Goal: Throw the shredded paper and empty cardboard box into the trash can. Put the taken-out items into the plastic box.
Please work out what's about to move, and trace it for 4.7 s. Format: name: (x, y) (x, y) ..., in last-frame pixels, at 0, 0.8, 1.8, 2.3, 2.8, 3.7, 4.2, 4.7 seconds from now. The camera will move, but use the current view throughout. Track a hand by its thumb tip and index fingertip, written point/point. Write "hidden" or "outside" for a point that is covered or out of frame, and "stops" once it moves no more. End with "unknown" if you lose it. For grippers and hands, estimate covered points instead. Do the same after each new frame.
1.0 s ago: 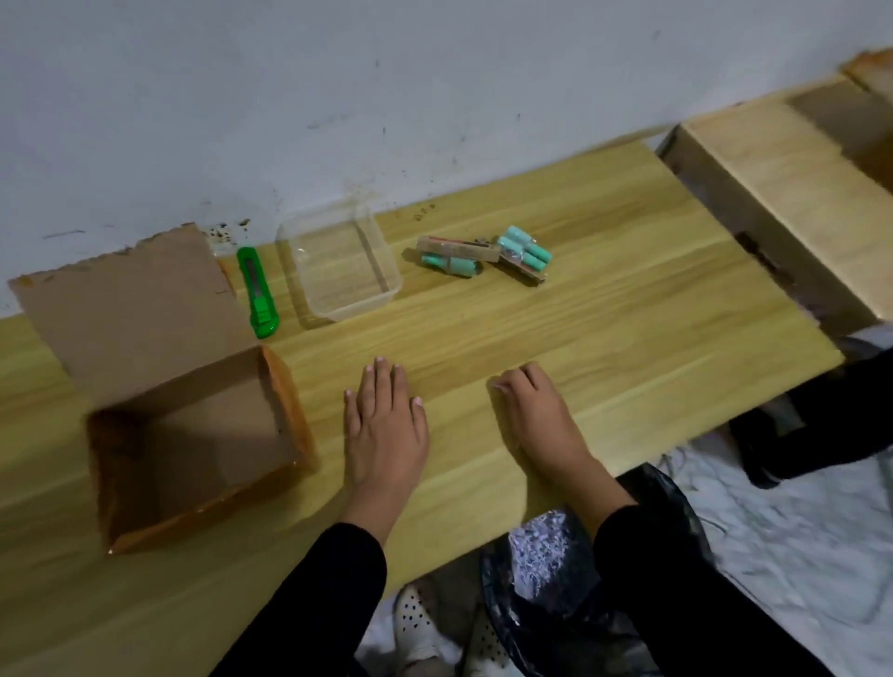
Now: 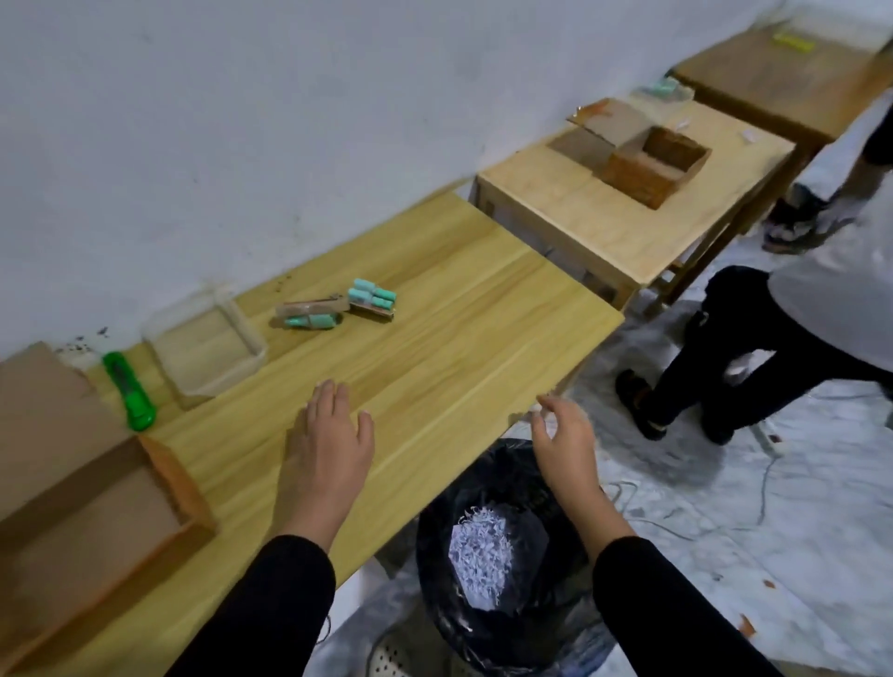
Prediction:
open brown cardboard box: (77, 510) (95, 499) (579, 526) (500, 576) (500, 576) hidden hidden hidden
pack of teal tubes on cardboard: (371, 299) (371, 299) (371, 299) (371, 299) (371, 299) (354, 284) (303, 289) (295, 288)
left hand: (363, 408)/(340, 384) outside (570, 531)/(558, 505) (534, 561)/(508, 533) (504, 390)/(489, 357) (173, 358)/(147, 343) stops
right hand: (539, 415)/(540, 399) (168, 501)/(161, 458) (683, 583)/(677, 546) (613, 590)/(624, 558) (553, 404)/(564, 376) (354, 290)/(347, 269) (289, 303)/(298, 277) (291, 322)/(292, 271)

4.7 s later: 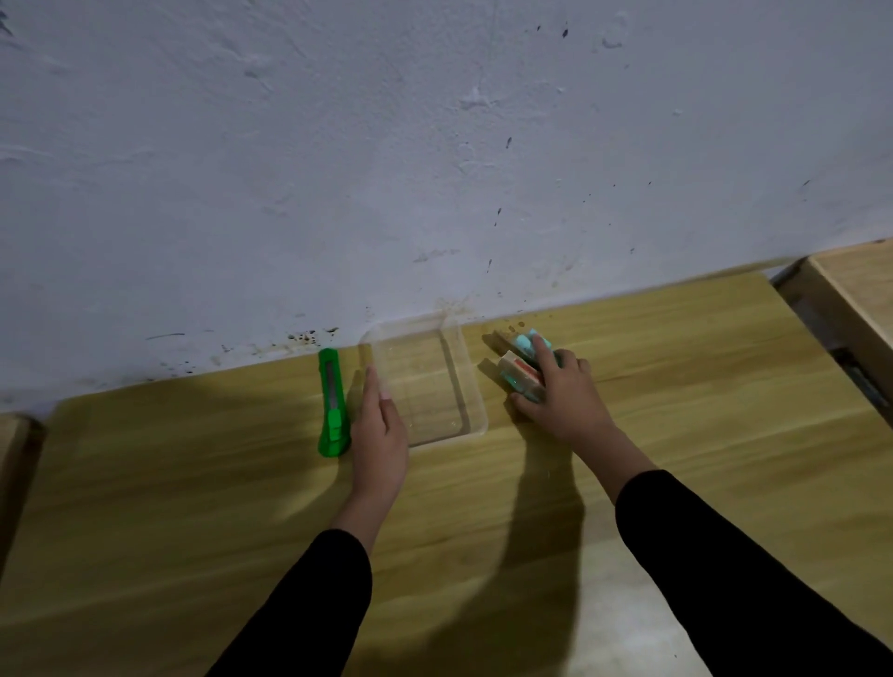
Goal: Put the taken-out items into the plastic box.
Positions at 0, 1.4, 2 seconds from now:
pack of teal tubes on cardboard: (529, 348) (415, 360) (421, 351)
pack of teal and orange items on cardboard: (519, 375) (407, 395) (401, 377)
right hand: (513, 392)/(536, 328) (402, 419)/(422, 348) (403, 399)/(424, 347)

